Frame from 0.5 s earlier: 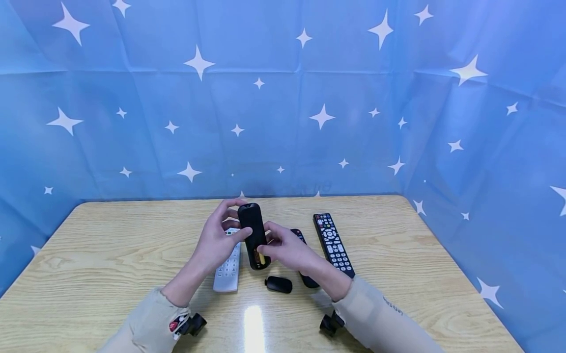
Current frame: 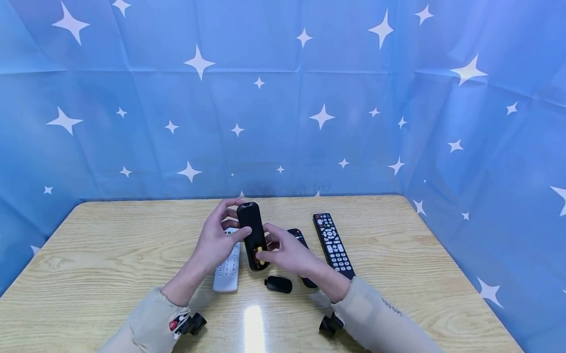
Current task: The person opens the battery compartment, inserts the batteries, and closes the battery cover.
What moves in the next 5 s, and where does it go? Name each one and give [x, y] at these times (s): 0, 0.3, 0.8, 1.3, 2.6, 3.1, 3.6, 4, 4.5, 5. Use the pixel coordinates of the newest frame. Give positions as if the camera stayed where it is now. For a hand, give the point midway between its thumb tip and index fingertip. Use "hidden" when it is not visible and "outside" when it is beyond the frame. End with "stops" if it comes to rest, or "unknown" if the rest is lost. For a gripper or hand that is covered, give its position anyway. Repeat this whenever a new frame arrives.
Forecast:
black rounded remote control: [254, 236] [253, 237] [253, 237] [248, 235] [238, 232] [240, 234] [239, 233] stops
yellow battery: [261, 256] [261, 256] [260, 257] [255, 254] [246, 252] [248, 253] [247, 252] [249, 249] [253, 247] [256, 242]
left hand: [254, 216] [254, 216] [253, 215] [247, 212] [239, 212] stops
right hand: [259, 245] [260, 247] [260, 248] [263, 246] [268, 251] [280, 252] [280, 249] [277, 247] [271, 252] [268, 253]

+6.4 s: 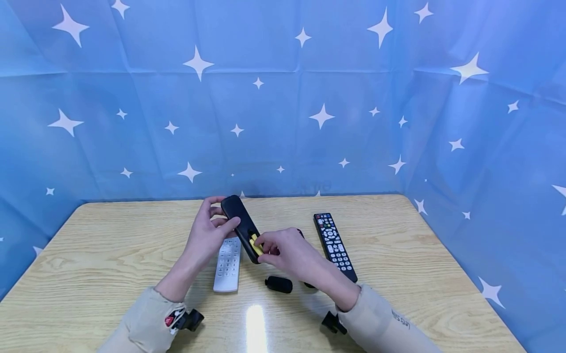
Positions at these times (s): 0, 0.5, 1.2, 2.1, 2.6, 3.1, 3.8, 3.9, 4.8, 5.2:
right hand: [263, 254] [265, 254] [265, 239] [265, 240] [264, 239] [264, 238] [265, 234] [265, 234] [278, 272] [279, 279]

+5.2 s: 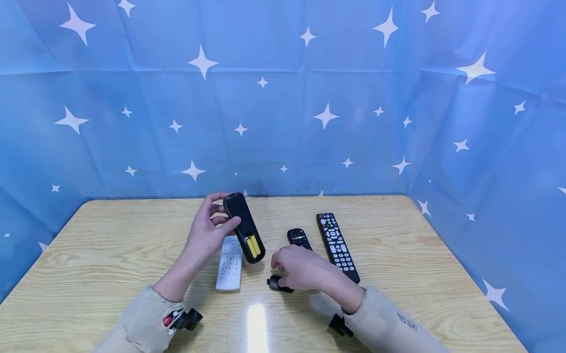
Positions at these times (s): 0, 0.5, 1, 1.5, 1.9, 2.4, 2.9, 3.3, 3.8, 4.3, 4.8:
black rounded remote control: [244, 227] [244, 229] [244, 228] [245, 229] [245, 229] [245, 230] [247, 233] [251, 235] stops
black battery cover: [280, 284] [280, 284] [279, 283] [277, 282] [273, 276] [271, 270] [267, 261] [264, 258] stops
left hand: [241, 208] [241, 208] [241, 208] [242, 209] [243, 209] [244, 210] [247, 212] [250, 214] stops
right hand: [282, 278] [284, 284] [282, 281] [280, 278] [274, 269] [273, 266] [272, 257] [270, 254] [268, 256] [269, 254] [268, 249]

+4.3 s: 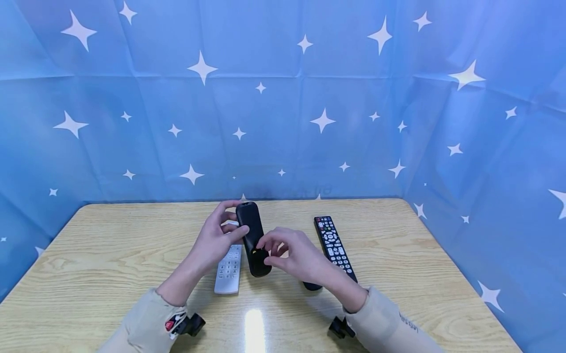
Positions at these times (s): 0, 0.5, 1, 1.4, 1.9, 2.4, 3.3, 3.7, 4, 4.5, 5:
black rounded remote control: [253, 238] [253, 239] [254, 238] [255, 238] [256, 239] [256, 238] [258, 232] [257, 227] [255, 227] [250, 231] [244, 236]
right hand: [268, 256] [266, 251] [269, 244] [269, 240] [270, 241] [272, 242] [269, 246] [267, 244] [265, 246] [264, 250] [275, 249]

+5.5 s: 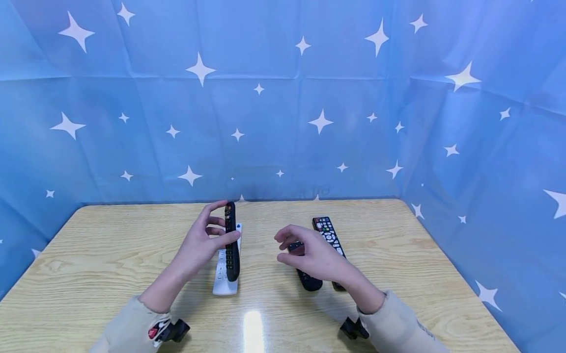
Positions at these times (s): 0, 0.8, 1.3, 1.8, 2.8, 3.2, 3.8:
black rounded remote control: [232, 241] [219, 244] [212, 244] [205, 246] [200, 253] [199, 256] [198, 258]
left hand: [239, 217] [230, 219] [224, 220] [219, 222] [215, 231] [214, 237] [215, 242]
right hand: [282, 249] [291, 251] [295, 252] [298, 252] [296, 256] stops

